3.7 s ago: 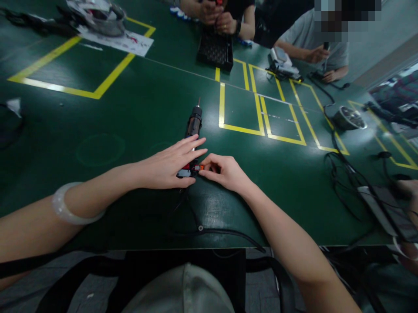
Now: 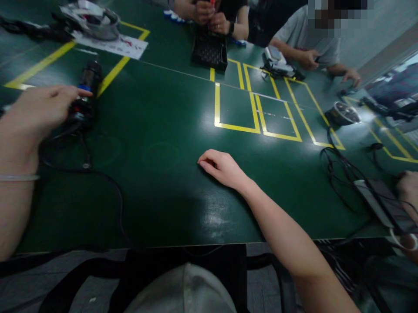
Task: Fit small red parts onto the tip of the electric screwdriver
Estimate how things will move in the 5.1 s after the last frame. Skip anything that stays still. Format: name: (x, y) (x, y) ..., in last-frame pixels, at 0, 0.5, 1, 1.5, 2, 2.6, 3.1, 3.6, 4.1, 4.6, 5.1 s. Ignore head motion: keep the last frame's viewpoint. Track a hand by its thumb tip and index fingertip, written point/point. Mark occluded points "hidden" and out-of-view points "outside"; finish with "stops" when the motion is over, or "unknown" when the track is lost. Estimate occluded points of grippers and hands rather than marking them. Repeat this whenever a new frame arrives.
black and blue electric screwdriver: (86, 93) (105, 103) (186, 143) (183, 141) (185, 142) (187, 142) (187, 144) (187, 143) (187, 142) (182, 139) (107, 99)
small red switch part: hidden hidden hidden (187, 159) (196, 163) (190, 166) (188, 167) (186, 166) (180, 164) (174, 163) (146, 146)
left hand: (75, 88)/(82, 95) (105, 98)/(112, 108) (188, 150)/(193, 155) (195, 165)/(198, 149) (195, 169)/(206, 144) (183, 155)/(194, 148) (184, 157)/(195, 150) (184, 159)/(195, 149) (189, 166)/(194, 154) (181, 162)/(182, 155) (123, 118)/(117, 114)
right hand: (201, 163)/(200, 167) (201, 163)/(200, 167) (204, 158)/(206, 165) (195, 164)/(198, 164) (192, 170)/(194, 163) (187, 172)/(190, 167) (184, 174)/(191, 170) (186, 170)/(191, 166) (191, 169)/(192, 172) (198, 162)/(197, 164) (200, 161)/(198, 164)

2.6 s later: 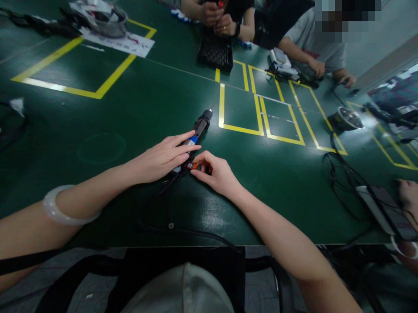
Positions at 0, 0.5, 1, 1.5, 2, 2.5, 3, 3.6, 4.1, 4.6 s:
black and blue electric screwdriver: (191, 143) (192, 144) (192, 143) (192, 142) (187, 139) (114, 96) (103, 93) (93, 91) (93, 93) (124, 107)
small red switch part: (194, 166) (192, 168) (190, 166) (184, 164) (178, 162) (151, 145) (124, 128) (97, 110) hidden hidden
left hand: (187, 155)/(198, 148) (188, 157)/(199, 150) (188, 160)/(199, 150) (194, 166)/(198, 154) (185, 162)/(186, 155) (129, 116)/(123, 112) unknown
right hand: (191, 172)/(194, 167) (187, 174)/(195, 170) (190, 170)/(195, 167) (195, 170)/(195, 172) (202, 162)/(201, 165) stops

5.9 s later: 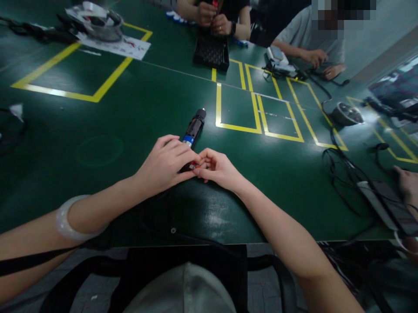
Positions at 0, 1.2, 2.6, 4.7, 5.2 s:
black and blue electric screwdriver: (188, 142) (187, 145) (176, 134) (101, 99) (180, 129)
small red switch part: (197, 168) (186, 167) (173, 157) hidden hidden
left hand: (199, 169)/(196, 164) (190, 180)/(198, 150) (182, 160)/(178, 150) (113, 110)/(103, 110) (180, 137)/(175, 140)
right hand: (191, 173)/(197, 165) (188, 171)/(193, 169) (205, 164)/(201, 157) (204, 161)/(199, 162) (204, 161)/(199, 161)

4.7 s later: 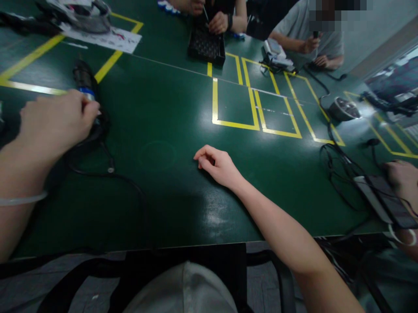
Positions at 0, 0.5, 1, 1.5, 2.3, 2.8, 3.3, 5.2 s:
black and blue electric screwdriver: (88, 96) (175, 127) (173, 123) (171, 124) (170, 124) (171, 123) (170, 122) hidden
small red switch part: hidden hidden (187, 153) (187, 157) (181, 146) (179, 146) (176, 144) hidden
left hand: (101, 107)/(91, 108) (174, 136)/(170, 139) (191, 157)/(182, 152) (186, 164)/(185, 139) (183, 161)/(182, 132) (181, 155)/(181, 134) (179, 152)/(179, 134) unknown
right hand: (200, 160)/(195, 161) (200, 160)/(196, 160) (186, 161)/(190, 159) (188, 160)/(190, 155) (181, 146)/(185, 143) (179, 147)/(184, 145) (181, 148)/(178, 142) (193, 142)/(187, 138)

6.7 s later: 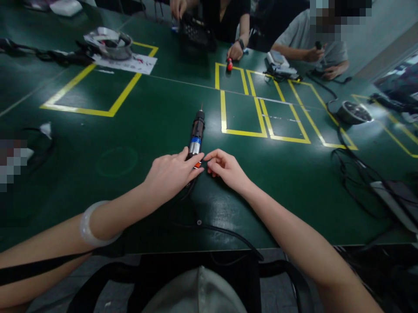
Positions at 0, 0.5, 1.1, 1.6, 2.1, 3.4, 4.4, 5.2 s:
black and blue electric screwdriver: (196, 144) (196, 145) (196, 144) (196, 145) (197, 146) (197, 145) (123, 104) (108, 103)
small red switch part: (198, 164) (201, 168) (207, 167) (207, 165) (202, 167) (201, 168) (122, 123) (105, 117)
left hand: (201, 170)/(200, 155) (206, 169)/(199, 165) (207, 170)/(202, 166) (201, 176)/(197, 143) (202, 177)/(200, 144) (204, 171)/(201, 160) (137, 127)/(131, 121) (123, 121)/(102, 110)
right hand: (208, 164)/(206, 162) (199, 174)/(206, 165) (204, 174)/(208, 166) (206, 170)/(206, 165) (204, 171)/(204, 173) (212, 172)/(202, 168) (217, 167)/(209, 161) (215, 167)/(208, 165)

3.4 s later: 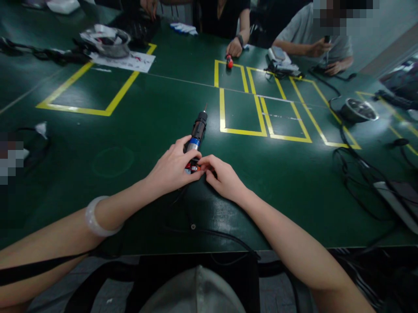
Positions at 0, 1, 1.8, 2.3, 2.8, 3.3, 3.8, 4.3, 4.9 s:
black and blue electric screwdriver: (194, 144) (118, 103) (104, 103) (103, 104) (131, 114) (185, 140) (191, 144) stops
small red switch part: (198, 168) (118, 123) (101, 117) (101, 116) (135, 131) (186, 160) (201, 172) (200, 168) (192, 166)
left hand: (201, 171)/(198, 160) (133, 126)/(127, 121) (119, 121)/(98, 109) (111, 119)/(94, 118) (142, 134)/(124, 128) (185, 162)/(181, 153) (200, 172)/(197, 172) (192, 174)/(189, 144) (195, 175)/(192, 143)
right hand: (209, 172)/(199, 168) (214, 167)/(206, 161) (212, 167)/(205, 165) (211, 167)/(205, 168) (211, 167)/(205, 168) (210, 169)/(202, 167) (197, 177)/(199, 172) (202, 173)/(200, 167) (193, 170)/(192, 172)

